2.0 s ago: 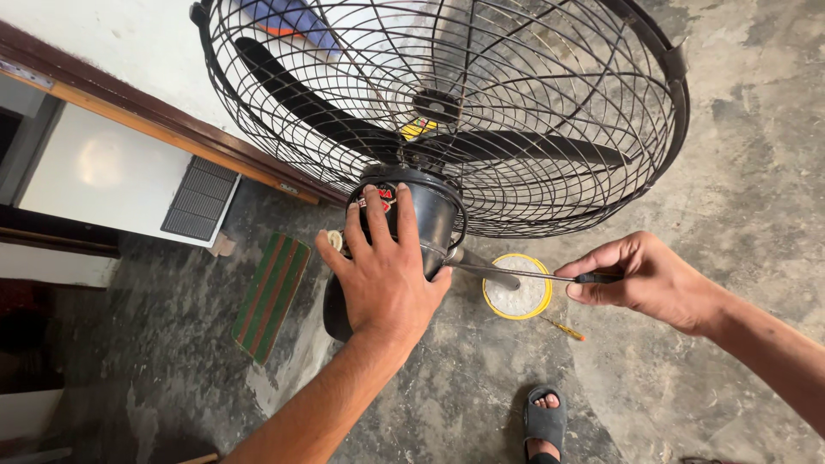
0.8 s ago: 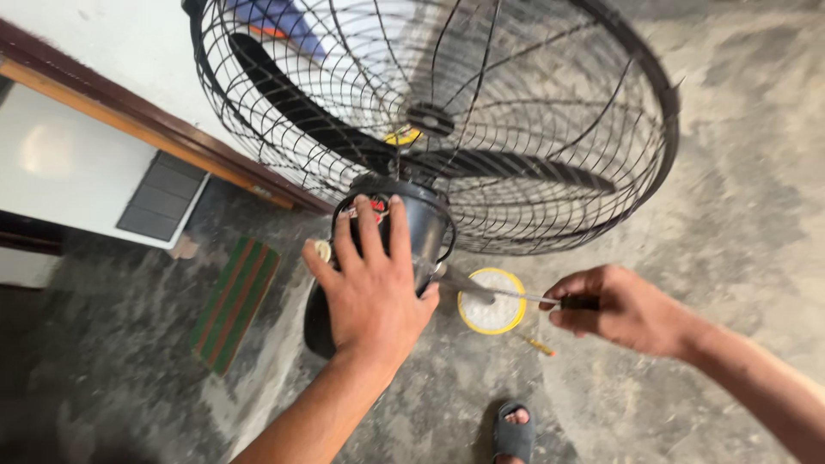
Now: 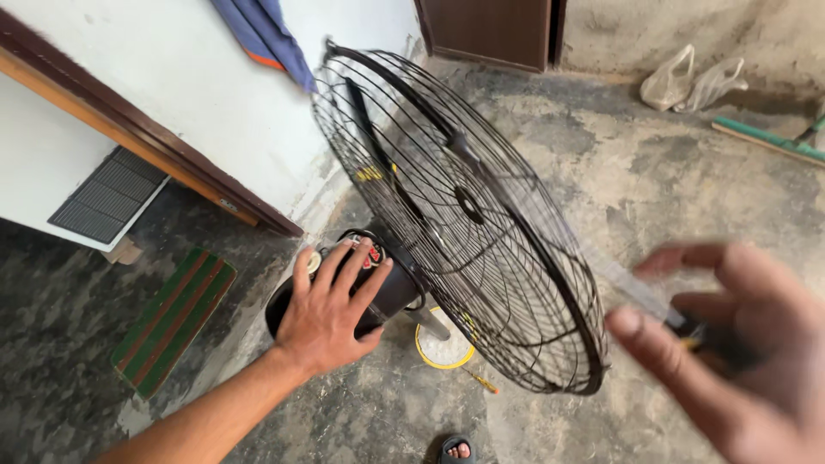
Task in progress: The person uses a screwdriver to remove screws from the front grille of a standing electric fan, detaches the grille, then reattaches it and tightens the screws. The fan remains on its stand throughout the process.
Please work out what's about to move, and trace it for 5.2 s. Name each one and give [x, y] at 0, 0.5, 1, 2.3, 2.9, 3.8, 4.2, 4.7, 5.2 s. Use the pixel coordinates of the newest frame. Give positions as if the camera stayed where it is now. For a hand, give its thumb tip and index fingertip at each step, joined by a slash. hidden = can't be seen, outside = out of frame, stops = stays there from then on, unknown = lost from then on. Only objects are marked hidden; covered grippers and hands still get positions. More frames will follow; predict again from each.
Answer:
black pedestal fan with wire grille: [419, 238] [428, 255] [419, 270] [405, 329] [381, 331] [363, 337] [366, 343] [372, 327] [354, 324]
long screwdriver with black handle: [638, 294] [566, 303] [546, 314] [648, 300] [459, 282] [333, 294] [354, 296] [478, 286] [475, 271]
left hand: [377, 331]/[387, 258] [360, 164]/[358, 148] [517, 207]/[366, 142] [464, 275]/[393, 156] [362, 320]/[369, 283] [346, 387]/[334, 353] [351, 384]/[350, 352] [363, 384]/[364, 360] [382, 387]/[371, 360]
right hand: [600, 314]/[634, 266] [537, 337]/[564, 291] [500, 358]/[542, 308] [623, 365]/[604, 356] [459, 347]/[465, 325] [377, 339]/[376, 306] [388, 345]/[380, 296] [526, 282]/[609, 280] [501, 263]/[512, 266]

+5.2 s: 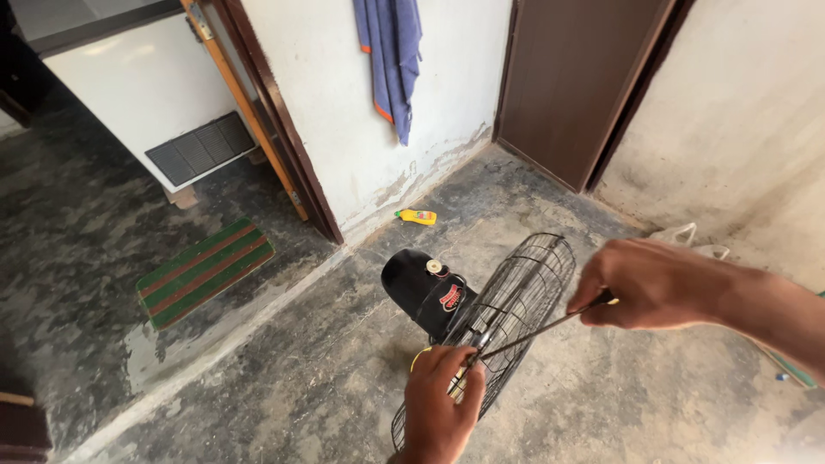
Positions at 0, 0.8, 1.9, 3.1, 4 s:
black pedestal fan with wire grille: [470, 329] [471, 309] [486, 315] [489, 314] [490, 331]
long screwdriver with black handle: [554, 324] [556, 308] [540, 299] [548, 311] [542, 297]
left hand: [478, 367]/[472, 352] [486, 355]/[475, 344] [509, 339]/[477, 311] [488, 333]/[474, 311] [484, 331]/[469, 310]
right hand: [572, 324]/[573, 328] [589, 302]/[573, 304] [555, 286]/[598, 280] [580, 308]/[602, 296] [580, 298]/[584, 278]

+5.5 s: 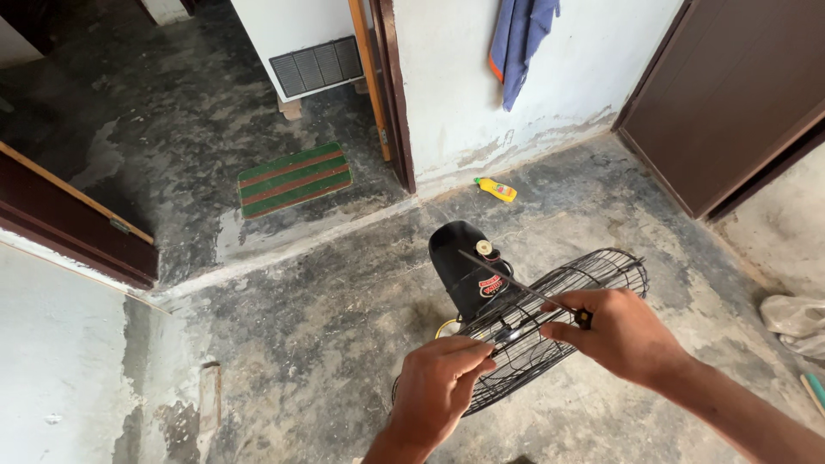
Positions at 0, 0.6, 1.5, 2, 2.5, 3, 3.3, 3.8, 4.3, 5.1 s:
long screwdriver with black handle: [535, 294] [522, 305] [523, 296] [543, 374] [553, 359] [586, 296] [537, 289] [551, 290] [526, 378] [525, 381]
left hand: [488, 366]/[490, 347] [488, 368]/[490, 353] [468, 359]/[472, 345] [456, 349]/[458, 336] [461, 342]/[462, 329] [499, 329]/[492, 318] [506, 337]/[497, 316] [512, 354]/[488, 326] [518, 386]/[465, 323] [519, 385]/[466, 324]
right hand: [541, 334]/[543, 311] [533, 330]/[535, 308] [539, 331]/[537, 309] [573, 400]/[573, 404] [585, 376]/[597, 385] [600, 315]/[602, 318] [550, 308]/[553, 298] [545, 318]/[556, 302] [548, 413]/[544, 381] [549, 424]/[543, 394]

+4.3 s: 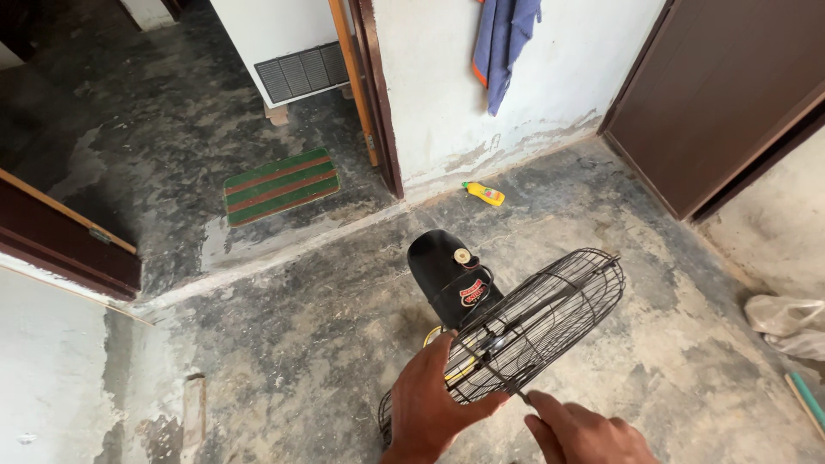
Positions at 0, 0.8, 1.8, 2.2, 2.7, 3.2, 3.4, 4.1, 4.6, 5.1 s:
black pedestal fan with wire grille: [490, 329] [490, 329] [496, 336] [512, 333] [509, 335] [503, 328] [504, 307] [538, 285] [500, 306] [495, 318]
long screwdriver with black handle: [513, 387] [512, 389] [546, 293] [555, 286] [570, 267] [571, 268] [571, 260] [553, 240] [551, 298] [566, 340]
left hand: [504, 396]/[450, 332] [505, 394]/[451, 333] [562, 348]/[526, 291] [542, 359]/[518, 297] [530, 364]/[510, 301] [594, 312]/[571, 296] [593, 294]/[571, 293] [545, 270]/[523, 280] [515, 294]/[498, 293] [520, 305]/[500, 305]
right hand: [535, 421]/[532, 389] [536, 433]/[531, 402] [564, 312]/[566, 303] [574, 307]/[582, 297] [589, 299]/[597, 290] [594, 299]/[601, 300] [596, 280]/[601, 283] [571, 251]/[575, 252] [578, 325]/[583, 314] [575, 376]/[590, 374]

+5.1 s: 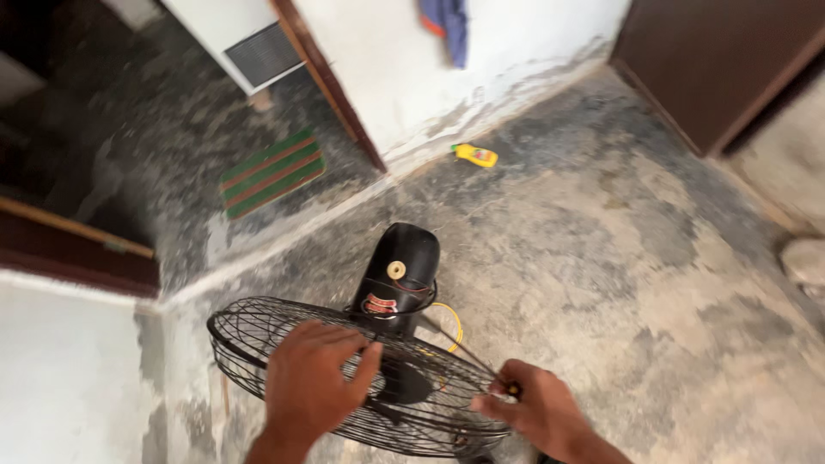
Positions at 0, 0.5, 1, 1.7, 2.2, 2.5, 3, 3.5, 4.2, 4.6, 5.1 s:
black pedestal fan with wire grille: [371, 354] [386, 372] [399, 359] [393, 353] [384, 347] [384, 342] [381, 331] [393, 326] [391, 325] [387, 326] [382, 325]
long screwdriver with black handle: [477, 361] [456, 420] [496, 374] [485, 401] [433, 376] [426, 383] [413, 373] [427, 356] [429, 352] [431, 351] [439, 357]
left hand: [375, 349]/[362, 346] [358, 381]/[352, 360] [447, 331]/[440, 307] [432, 336]/[481, 275] [413, 335]/[468, 285] [414, 337]/[473, 292] [413, 324]/[467, 277] stops
right hand: [477, 405]/[505, 397] outside/[468, 462] [496, 394]/[494, 399] [489, 416]/[485, 406] [436, 397]/[436, 396] [427, 395]/[429, 387] [414, 387]/[414, 377] [425, 370]/[430, 358] [428, 366]/[433, 356] [429, 367]/[434, 358] [438, 371]/[443, 363]

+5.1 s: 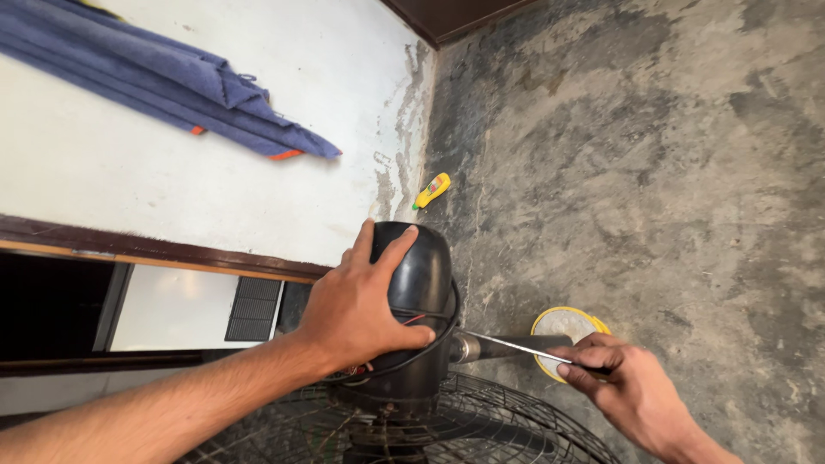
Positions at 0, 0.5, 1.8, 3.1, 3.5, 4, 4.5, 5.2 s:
black pedestal fan with wire grille: [393, 393] [392, 396] [387, 395] [387, 398] [379, 409] [385, 413] [405, 420] outside
long screwdriver with black handle: [539, 353] [543, 353] [531, 338] [519, 332] [517, 346] [524, 353] [576, 389] outside
left hand: [426, 339]/[410, 223] [426, 337]/[411, 222] [425, 336]/[412, 220] [426, 336]/[410, 222] [424, 341]/[411, 225] [422, 344]/[408, 233] [441, 362]/[421, 245] [342, 414]/[347, 366]
right hand: [556, 369]/[552, 355] [557, 368]/[552, 354] [547, 349]/[558, 354] [531, 334]/[549, 337] [522, 354]/[542, 377] [538, 369]/[567, 382] [579, 430]/[605, 424] outside

